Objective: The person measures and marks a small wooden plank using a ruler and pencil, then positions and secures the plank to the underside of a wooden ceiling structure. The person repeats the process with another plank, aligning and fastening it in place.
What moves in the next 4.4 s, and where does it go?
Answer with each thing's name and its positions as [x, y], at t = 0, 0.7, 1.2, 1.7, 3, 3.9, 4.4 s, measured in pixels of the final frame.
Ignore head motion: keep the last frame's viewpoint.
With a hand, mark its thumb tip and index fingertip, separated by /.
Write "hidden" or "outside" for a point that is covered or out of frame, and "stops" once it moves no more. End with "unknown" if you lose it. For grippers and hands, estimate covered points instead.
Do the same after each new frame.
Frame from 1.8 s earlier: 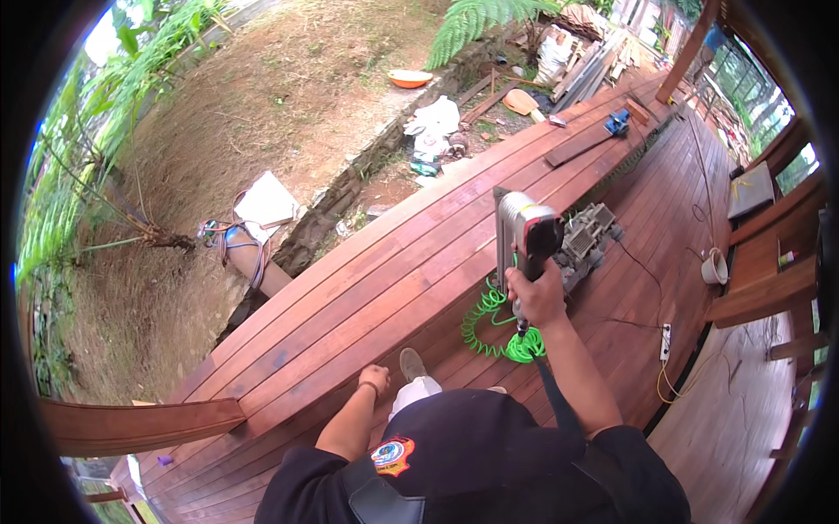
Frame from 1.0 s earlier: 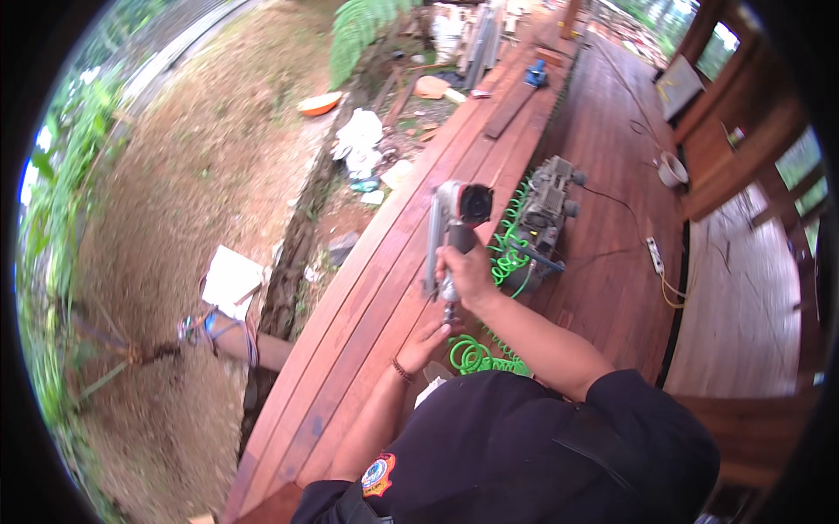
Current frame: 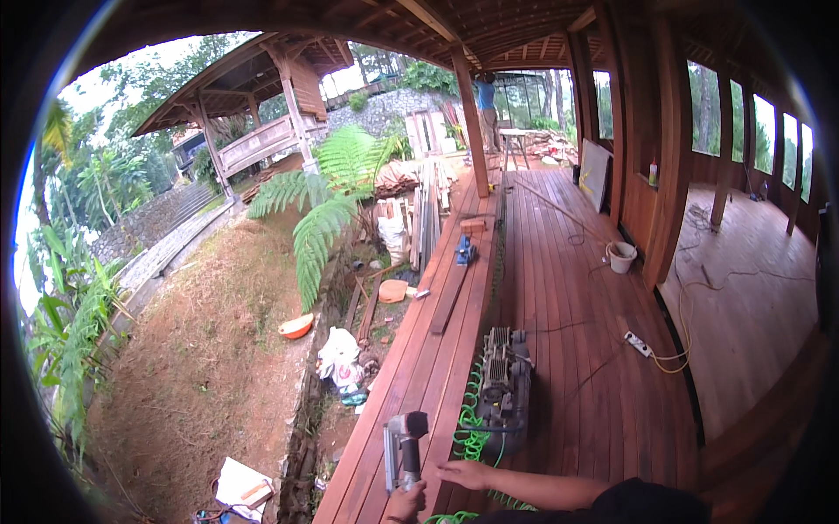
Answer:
pneumatic nail gun: [406, 448] [373, 475] [387, 474] [398, 475] hidden hidden hidden
green coiled air hose: [469, 452] [474, 458] [487, 495] [501, 486] hidden hidden hidden
left hand: [423, 480]/[424, 482] [396, 485]/[384, 486] [406, 503]/[403, 505] outside [551, 304]/[552, 310] [531, 243]/[529, 247] [523, 229]/[522, 231]
right hand: [437, 475]/[439, 468] [575, 509]/[576, 515] outside [666, 504]/[665, 506] [647, 330]/[648, 335] [607, 245]/[608, 247] [586, 207]/[587, 209]

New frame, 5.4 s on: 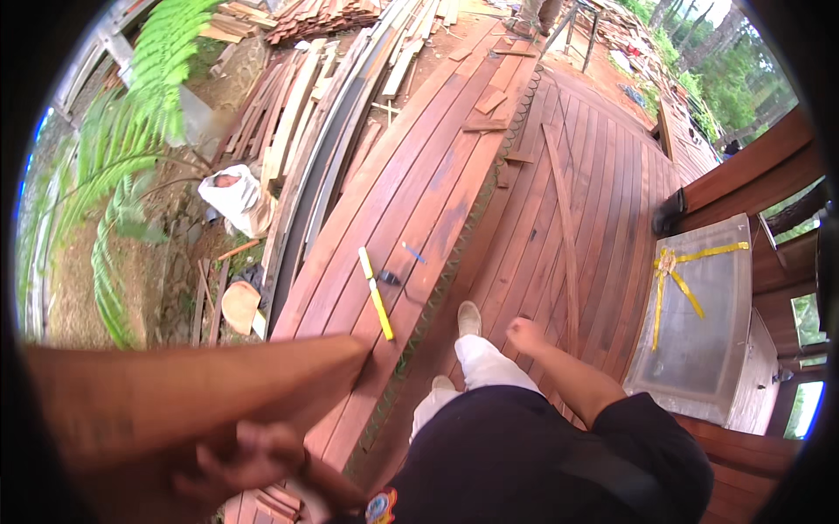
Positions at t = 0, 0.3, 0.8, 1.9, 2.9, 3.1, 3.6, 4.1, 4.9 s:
blue pencil: [413, 252] [413, 252] [412, 251] [617, 252] [606, 142] [581, 96] [512, 41] [521, 39] [546, 32]
steel try square with orange handle: hidden hidden hidden [515, 34] [515, 34] [515, 34] [515, 34] [517, 47] [534, 68]
small brown wooden plank: [490, 101] [490, 101] [490, 101] [490, 101] [490, 101] [490, 101] [493, 103] [496, 93] [546, 93]
left hand: [234, 436]/[196, 441] [235, 332]/[209, 353] [276, 262]/[253, 267] [798, 274]/[792, 275] [478, 138]/[474, 143] [496, 120]/[487, 120] [496, 117]/[479, 107] [500, 102]/[496, 103] [545, 100]/[533, 99]
right hand: [510, 337]/[513, 335] [434, 265]/[436, 264] [420, 259]/[421, 257] [616, 264]/[614, 264] [606, 149]/[608, 155] [581, 103]/[584, 106] [508, 44]/[514, 47] [516, 48]/[514, 50] [554, 44]/[544, 44]

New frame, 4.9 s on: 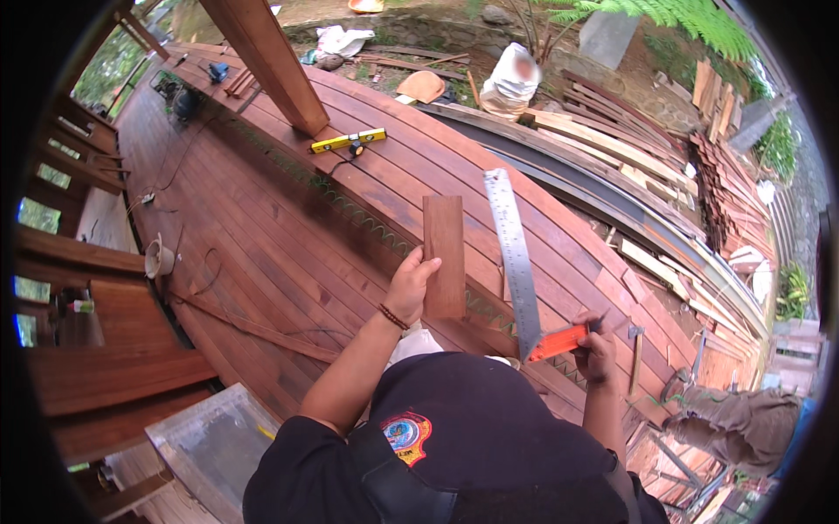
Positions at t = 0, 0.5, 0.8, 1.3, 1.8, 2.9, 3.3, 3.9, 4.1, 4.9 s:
blue pencil: [598, 324] [556, 323] [591, 325] hidden hidden hidden hidden [650, 371] [598, 334] [590, 297]
steel try square with orange handle: [519, 282] [475, 268] [504, 265] [553, 314] [585, 321] [586, 327] [584, 321] [585, 315] [585, 317] [616, 340]
small brown wooden plank: [443, 257] [446, 242] [485, 238] [499, 281] [513, 299] [509, 311] [507, 309] [500, 304] [505, 306] [513, 314]
left hand: [436, 257]/[446, 247] [452, 228]/[463, 221] [488, 232]/[493, 221] [498, 272]/[505, 267] [504, 283]/[521, 278] [496, 288]/[515, 286] [492, 285]/[511, 287] [485, 282]/[504, 282] [490, 283]/[509, 285] [484, 293]/[503, 291]
right hand: [579, 343]/[577, 322] [535, 341]/[531, 321] [578, 323]/[575, 313] [613, 334]/[605, 329] [651, 329]/[641, 324] [655, 328]/[644, 321] [657, 322]/[644, 315] [665, 350]/[673, 334] [580, 344]/[595, 323] [537, 328]/[553, 299]

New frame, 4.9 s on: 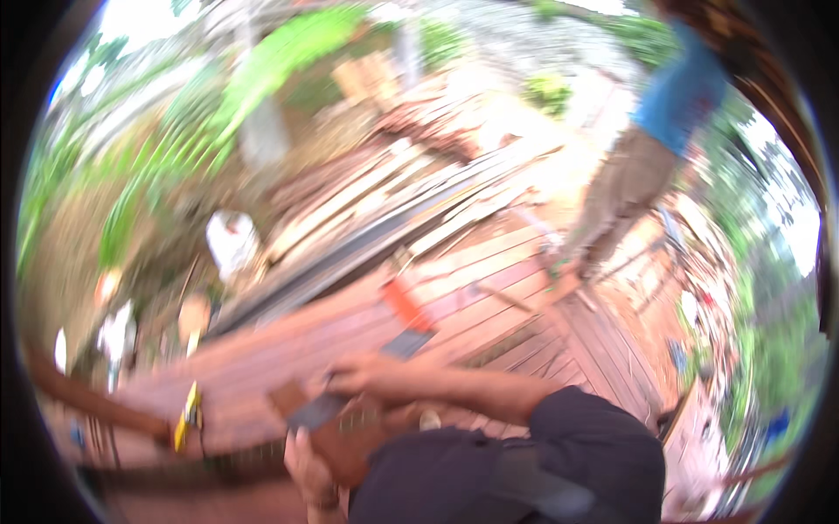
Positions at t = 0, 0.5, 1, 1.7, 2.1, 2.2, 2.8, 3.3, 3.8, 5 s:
blue pencil: [346, 358] [332, 351] [368, 378] [369, 424] [375, 422] [376, 423] [361, 429] [354, 427] stops
steel try square with orange handle: [380, 360] [389, 345] [359, 370] stops
small brown wooden plank: [317, 426] [307, 401] [322, 420] [322, 429] stops
left hand: [300, 431]/[310, 416] [295, 414]/[315, 412] [303, 420]/[316, 409] [305, 428]/[312, 412] stops
right hand: [352, 409]/[332, 388] [354, 392]/[328, 363] [361, 382]/[349, 364] [352, 430]/[346, 426] [355, 428]/[349, 421] [355, 429]/[349, 422] [339, 434]/[335, 425] stops

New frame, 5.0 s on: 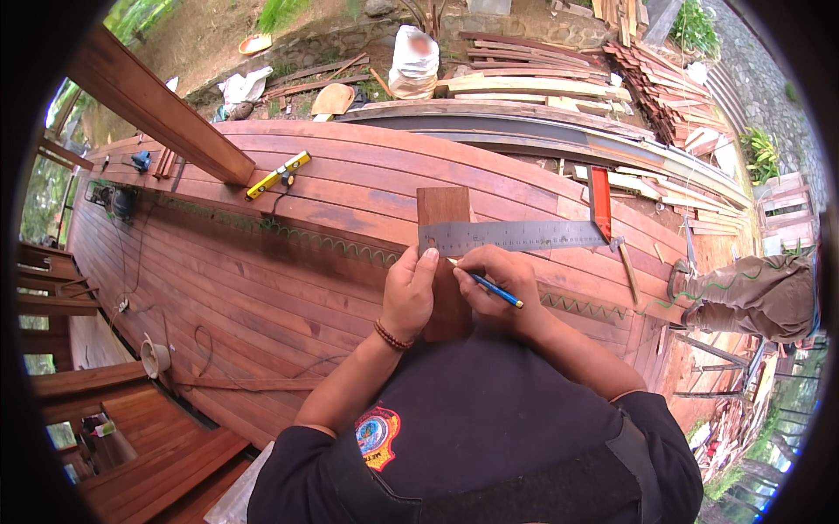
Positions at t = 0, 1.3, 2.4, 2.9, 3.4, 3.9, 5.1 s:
blue pencil: [486, 284] [527, 226] [522, 224] [535, 247] [492, 259] [485, 255] [466, 255]
steel try square with orange handle: [524, 236] [506, 208] [505, 209] [493, 215] [506, 209] stops
small brown wooden plank: [446, 265] [436, 268] [433, 274] [432, 276] [430, 274] [432, 276] [433, 282]
left hand: [429, 251]/[446, 248] [406, 219]/[432, 208] [401, 224]/[428, 222] [400, 226]/[427, 231] [397, 225]/[425, 230] [400, 226]/[427, 230] [401, 234]/[424, 239]
right hand: [461, 276]/[466, 269] [503, 230]/[499, 191] [499, 229]/[489, 192] [491, 233]/[487, 195] [467, 248]/[460, 233] [461, 247]/[455, 232] [436, 251]/[439, 245]

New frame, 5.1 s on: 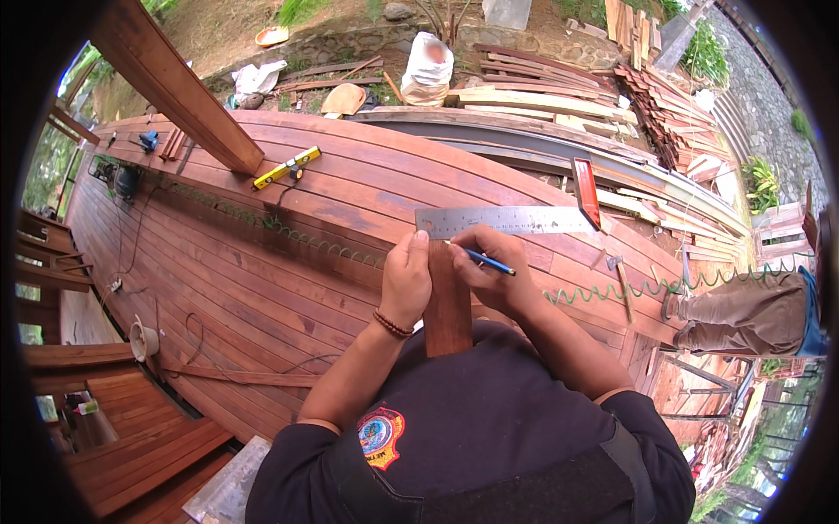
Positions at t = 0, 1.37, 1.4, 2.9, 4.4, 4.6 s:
blue pencil: [482, 258] [526, 296] [531, 295] [489, 315] stops
steel try square with orange handle: [519, 220] [428, 261] [427, 260] [402, 264] [392, 266] [392, 264]
small brown wooden plank: [446, 283] [413, 234] [412, 234] [421, 247] [413, 248] [413, 248]
left hand: [419, 233]/[440, 241] [378, 200]/[394, 200] [377, 197]/[393, 197] [380, 218]/[392, 206] [377, 229]/[386, 210] [379, 228]/[384, 211]
right hand: [454, 252]/[457, 246] [489, 303]/[506, 274] [495, 301]/[511, 274] [454, 318]/[473, 293] [446, 322]/[468, 298] [446, 321]/[468, 297]

